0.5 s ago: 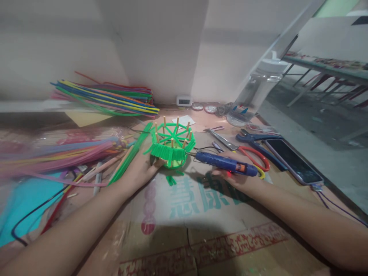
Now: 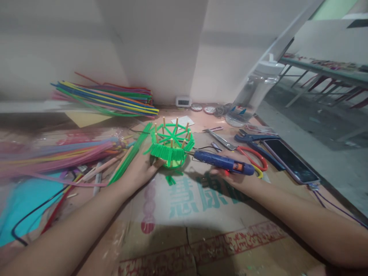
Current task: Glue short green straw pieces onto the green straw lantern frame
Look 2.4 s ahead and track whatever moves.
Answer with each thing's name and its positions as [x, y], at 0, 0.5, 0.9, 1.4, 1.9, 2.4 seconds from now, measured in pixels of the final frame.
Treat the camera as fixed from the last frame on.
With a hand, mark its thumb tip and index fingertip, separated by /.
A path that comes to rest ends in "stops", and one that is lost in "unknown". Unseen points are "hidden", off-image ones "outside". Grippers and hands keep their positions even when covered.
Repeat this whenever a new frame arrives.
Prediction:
blue hot glue gun: [224, 163] [223, 164] [223, 163] [223, 164] [222, 161] [230, 116]
right hand: [209, 171]/[214, 169] [208, 172]/[214, 169] [208, 171]/[214, 168] [209, 170]/[215, 168] [209, 170]/[214, 165] [219, 125]/[216, 126]

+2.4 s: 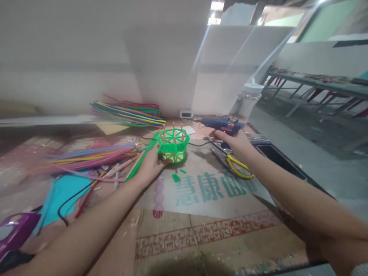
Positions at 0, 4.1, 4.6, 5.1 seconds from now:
blue hot glue gun: [221, 125] [198, 127] stops
left hand: [172, 157]/[170, 150] [170, 156]/[171, 148] [167, 156]/[165, 159] [167, 156]/[164, 159]
right hand: [213, 131]/[212, 133] [182, 149]/[187, 156] [192, 146]/[196, 156] [194, 147]/[193, 148]

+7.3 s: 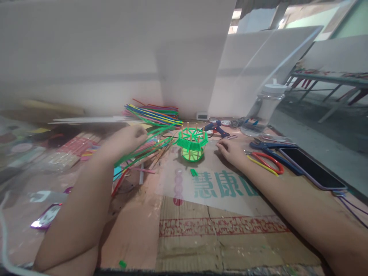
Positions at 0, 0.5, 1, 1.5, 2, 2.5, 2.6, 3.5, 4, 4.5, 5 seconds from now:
long green straw: [147, 135] [180, 115] [254, 121] [270, 122] [278, 166] [251, 170] [252, 170] [252, 171] [254, 171] [248, 168] [243, 169]
bunch of green straws: [145, 151] [167, 141] [167, 141] [167, 141] [167, 141] [162, 150] [161, 151] [159, 144] [161, 145] [163, 147] [146, 159]
left hand: [148, 136]/[145, 139] [158, 125]/[160, 122] [156, 136]/[150, 138] [202, 157]/[197, 168] [218, 170]/[219, 172] [158, 161]/[163, 162] [157, 161]/[159, 163] [157, 166]/[154, 167] [155, 160]/[151, 161] [166, 167]/[168, 164] [221, 192]/[224, 185]
right hand: [217, 145]/[216, 147] [223, 136]/[221, 133] [270, 104]/[254, 125] [282, 104]/[261, 123] [233, 174]/[221, 167] [224, 167]/[218, 166] [224, 167]/[218, 166] [223, 169]/[218, 169] [223, 169]/[218, 170] [222, 170]/[220, 171] [226, 160]/[224, 162]

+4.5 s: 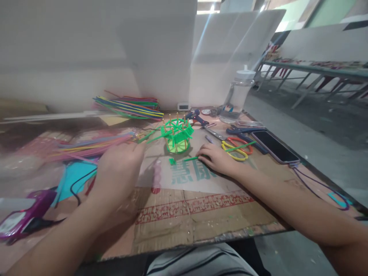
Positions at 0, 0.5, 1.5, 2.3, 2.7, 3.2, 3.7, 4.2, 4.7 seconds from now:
bunch of green straws: [141, 140] [124, 153] stops
left hand: [138, 157]/[143, 155] [196, 176]/[200, 170] [192, 176]/[199, 169] [192, 179]/[201, 167] [193, 178]/[200, 167] [192, 177]/[200, 168] [191, 176]/[198, 168] stops
right hand: [199, 156]/[198, 157] [202, 146]/[201, 149] [200, 153]/[195, 156] [201, 152]/[196, 156] [201, 152]/[196, 156] [202, 151]/[197, 156] [199, 155]/[196, 155] stops

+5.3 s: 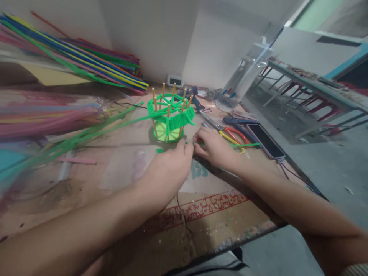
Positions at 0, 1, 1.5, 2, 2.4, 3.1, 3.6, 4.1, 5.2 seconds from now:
yellow-handled scissors: [221, 131] [221, 131] [219, 134] [240, 114] [240, 141] [226, 163] [227, 161] [236, 124] [235, 125]
long green straw: [225, 145] [240, 150] [233, 127] [320, 10] [243, 77] [240, 125] [215, 151] stops
left hand: [182, 159]/[190, 148] [201, 149]/[198, 155] [182, 117]/[173, 122] [150, 70]/[135, 81] [174, 81]/[160, 103] [199, 133]/[189, 140] [203, 132]/[188, 141] [181, 113]/[172, 118] [150, 109]/[155, 112]
right hand: [196, 144]/[195, 145] [212, 146]/[210, 144] [225, 137]/[223, 129] [234, 117]/[235, 109] [225, 147]/[223, 127] [222, 183]/[202, 161] [205, 176]/[200, 157] [226, 125]/[227, 116] [214, 131]/[205, 134]

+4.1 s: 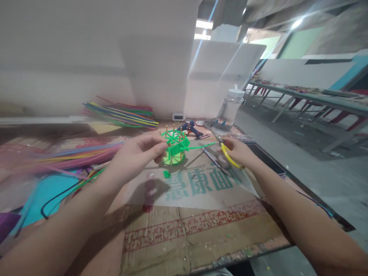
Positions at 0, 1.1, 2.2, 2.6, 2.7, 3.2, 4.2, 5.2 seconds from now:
blue hot glue gun: [190, 127] [190, 127] [196, 111] [207, 113] [208, 125] [201, 142] [199, 146] [201, 149]
yellow-handled scissors: [223, 146] [212, 149] [212, 149] [212, 149] [212, 149] [212, 149] hidden hidden
left hand: [171, 147]/[168, 149] [157, 143]/[161, 145] [158, 142]/[157, 144] [157, 143]/[158, 144] [159, 145]/[160, 146] [161, 148]/[162, 150] stops
right hand: [218, 147]/[220, 140] [208, 153]/[203, 157] [191, 119]/[193, 119] [198, 122]/[199, 119] [200, 135]/[200, 132] [197, 153]/[199, 153] [194, 154]/[202, 155] [196, 155]/[202, 156]

